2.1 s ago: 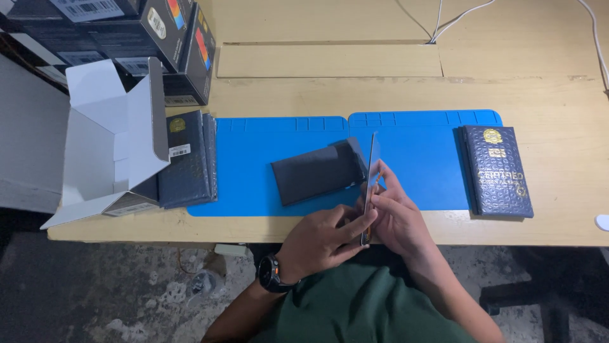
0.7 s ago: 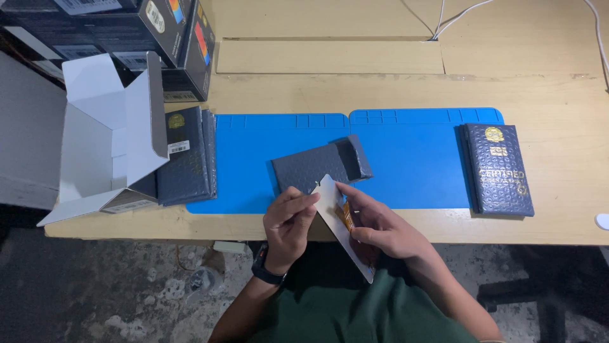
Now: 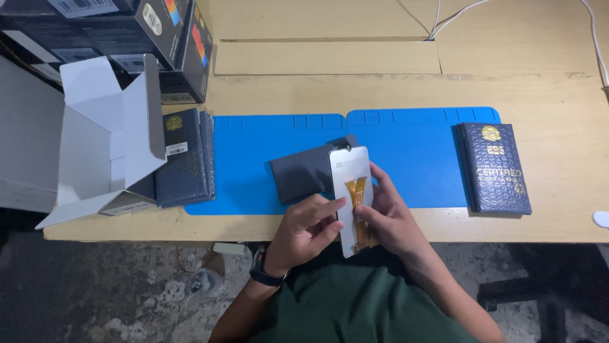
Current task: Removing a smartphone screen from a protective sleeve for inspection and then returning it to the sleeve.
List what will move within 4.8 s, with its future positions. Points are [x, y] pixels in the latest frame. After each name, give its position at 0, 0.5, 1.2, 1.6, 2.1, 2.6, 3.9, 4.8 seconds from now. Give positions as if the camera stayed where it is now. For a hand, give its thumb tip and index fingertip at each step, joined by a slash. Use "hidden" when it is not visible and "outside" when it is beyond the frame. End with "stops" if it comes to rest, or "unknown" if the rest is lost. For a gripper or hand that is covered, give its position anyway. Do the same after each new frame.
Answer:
smartphone screen with orange flex cable: [354, 200] [380, 185] [380, 184] [380, 181] [363, 187] [286, 162] [286, 169] [298, 173]
dark navy protective sleeve: [310, 172] [310, 172] [310, 172] [310, 172] [310, 172] [310, 172] [368, 196] [366, 198]
left hand: [340, 223]/[347, 199] [356, 245]/[363, 212] [348, 221]/[358, 208] [343, 218]/[355, 202] [323, 209]/[334, 200] [274, 189]/[279, 175] [275, 204]/[278, 194] [279, 206]/[283, 198]
right hand: [359, 209]/[365, 160] [377, 196]/[392, 163] [388, 197]/[399, 155] [387, 204]/[394, 162] [371, 212]/[372, 183] [377, 186]/[359, 155] [346, 138]/[334, 130] [367, 190]/[366, 182]

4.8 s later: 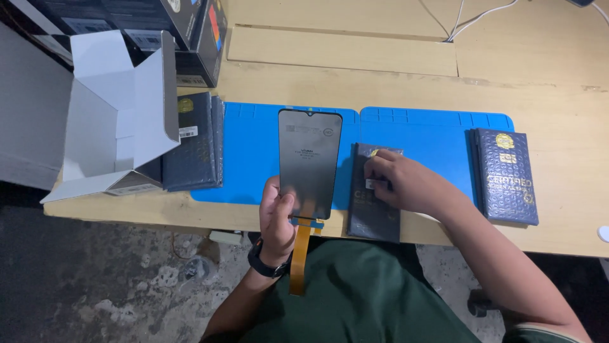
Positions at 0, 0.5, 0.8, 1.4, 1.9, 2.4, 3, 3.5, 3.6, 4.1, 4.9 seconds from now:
right hand: [376, 187]/[376, 179] [370, 180]/[370, 175] [368, 178]/[369, 177] [368, 179]/[369, 176] [378, 175]/[373, 175] [371, 173]/[369, 176] [371, 174]/[369, 177] [368, 178]/[368, 178] stops

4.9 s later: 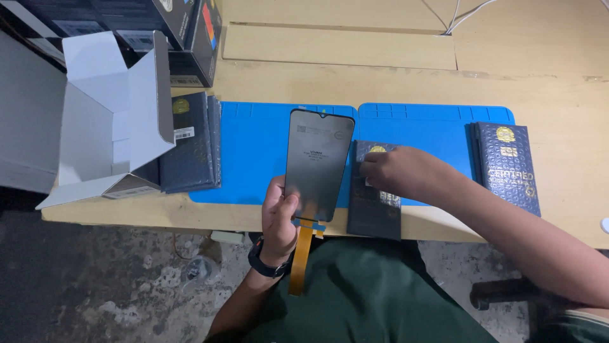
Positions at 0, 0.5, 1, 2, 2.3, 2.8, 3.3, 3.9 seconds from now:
smartphone screen with orange flex cable: [318, 164] [321, 165] [320, 165] [322, 165] [323, 164] [323, 165] [329, 158] [341, 163]
dark navy protective sleeve: [375, 192] [375, 192] [375, 192] [385, 191] [388, 193] [386, 194] [382, 219] [382, 219]
small white barcode sticker: [368, 182] [370, 183] [376, 181] [387, 182] [394, 181] [410, 169] [391, 173] [335, 171]
left hand: [293, 195]/[298, 191] [294, 197]/[298, 193] [294, 196]/[299, 193] [296, 193]/[303, 186] [296, 190]/[303, 184] [298, 188]/[306, 182] [312, 190]/[324, 185] [327, 203]/[323, 171]
right hand: [371, 177]/[372, 180] [372, 178]/[378, 177] [378, 181]/[379, 178] [394, 185]/[389, 183] [400, 185]/[393, 182] [412, 171]/[406, 165] [389, 180]/[375, 159] [339, 165]/[351, 160]

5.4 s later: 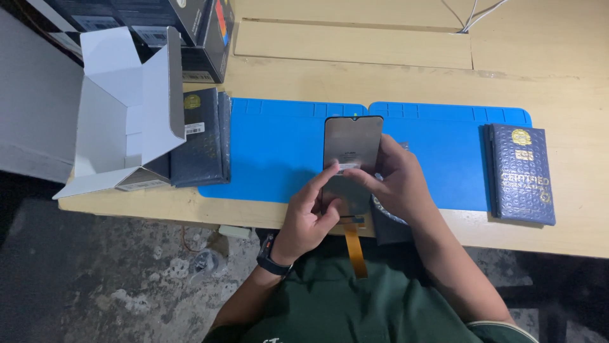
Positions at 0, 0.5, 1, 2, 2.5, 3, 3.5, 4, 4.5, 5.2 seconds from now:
smartphone screen with orange flex cable: [349, 169] [350, 170] [357, 171] [322, 153] [329, 154] [354, 172] [361, 175] [376, 163] [473, 174] [506, 189]
dark navy protective sleeve: [390, 214] [390, 214] [390, 214] [390, 214] [390, 214] [390, 214] [390, 214] [390, 214] [394, 187] [357, 177]
small white barcode sticker: [348, 167] [347, 172] [353, 174] [319, 156] [329, 160] [351, 175] [357, 178] hidden hidden hidden
left hand: [336, 202]/[337, 165] [336, 207]/[338, 169] [345, 210]/[316, 158] [325, 193]/[300, 153] [331, 201]/[309, 159] [355, 222]/[329, 162] [358, 225]/[335, 163] [363, 210]/[364, 178] [401, 231]/[420, 209] [300, 172]/[295, 150]
right hand: [345, 173]/[355, 135] [355, 180]/[355, 137] [355, 170]/[369, 144] [386, 235]/[383, 232] [392, 240]/[376, 227] [376, 188]/[374, 152] [375, 177]/[363, 168] [370, 228]/[373, 174] [455, 192]/[454, 165] [490, 201]/[509, 165]

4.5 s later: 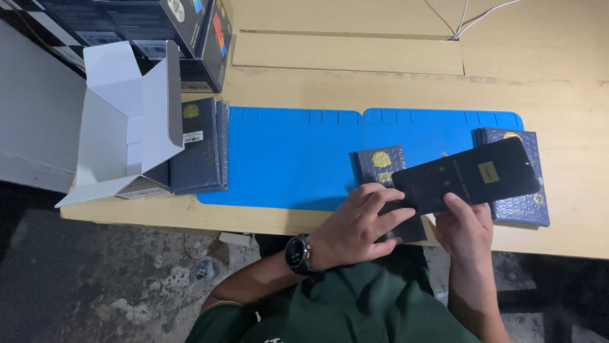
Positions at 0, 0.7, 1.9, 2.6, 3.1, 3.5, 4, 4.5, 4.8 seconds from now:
smartphone screen with orange flex cable: [466, 177] [499, 192] [476, 187] [473, 187] [470, 187] [470, 186] [470, 187] [478, 188] [470, 179]
dark navy protective sleeve: [388, 191] [349, 182] [329, 184] [329, 184] [327, 183] [327, 183] [330, 182] stops
left hand: [397, 235]/[414, 213] [296, 178]/[290, 158] [348, 210]/[365, 202] [334, 203]/[381, 177] [371, 208]/[357, 202] [375, 200]/[362, 204] [386, 220]/[386, 205] [385, 217]/[377, 185] [377, 223]/[375, 208]
right hand: [449, 196]/[447, 169] [484, 204]/[502, 168] [463, 203]/[477, 168] [458, 202]/[471, 166] [456, 202]/[469, 167] [456, 202]/[467, 167] [457, 203]/[467, 169] [465, 202]/[474, 168] [464, 193]/[459, 166]

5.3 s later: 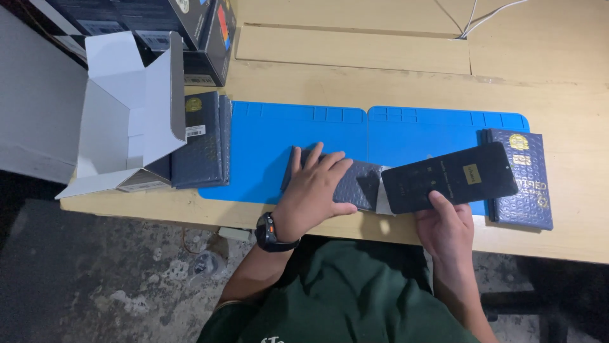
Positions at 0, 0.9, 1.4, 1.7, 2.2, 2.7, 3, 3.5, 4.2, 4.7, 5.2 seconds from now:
smartphone screen with orange flex cable: [449, 178] [451, 176] [435, 184] [417, 194] [415, 192] [408, 192] [407, 193] [397, 193] hidden hidden hidden
dark navy protective sleeve: [336, 182] [338, 189] [338, 187] [341, 189] [341, 188] [343, 189] [343, 189] [345, 190] [379, 183] [369, 201] [367, 208]
left hand: [354, 208]/[350, 162] [362, 219]/[375, 164] [364, 210]/[374, 161] [367, 214]/[378, 164] [370, 213]/[379, 166] [370, 215]/[380, 168] [371, 216]/[381, 169] [372, 215]/[382, 169] [376, 207]/[377, 157] [351, 206]/[357, 177] [350, 206]/[361, 182]
right hand: [435, 190]/[433, 180] [434, 204]/[429, 196] [450, 200]/[439, 177] [428, 203]/[419, 161] [487, 211]/[437, 168] [435, 197]/[416, 180] [438, 198]/[420, 175] [415, 198]/[444, 176] [416, 198]/[440, 166] [423, 195]/[413, 177] [406, 194]/[394, 184]

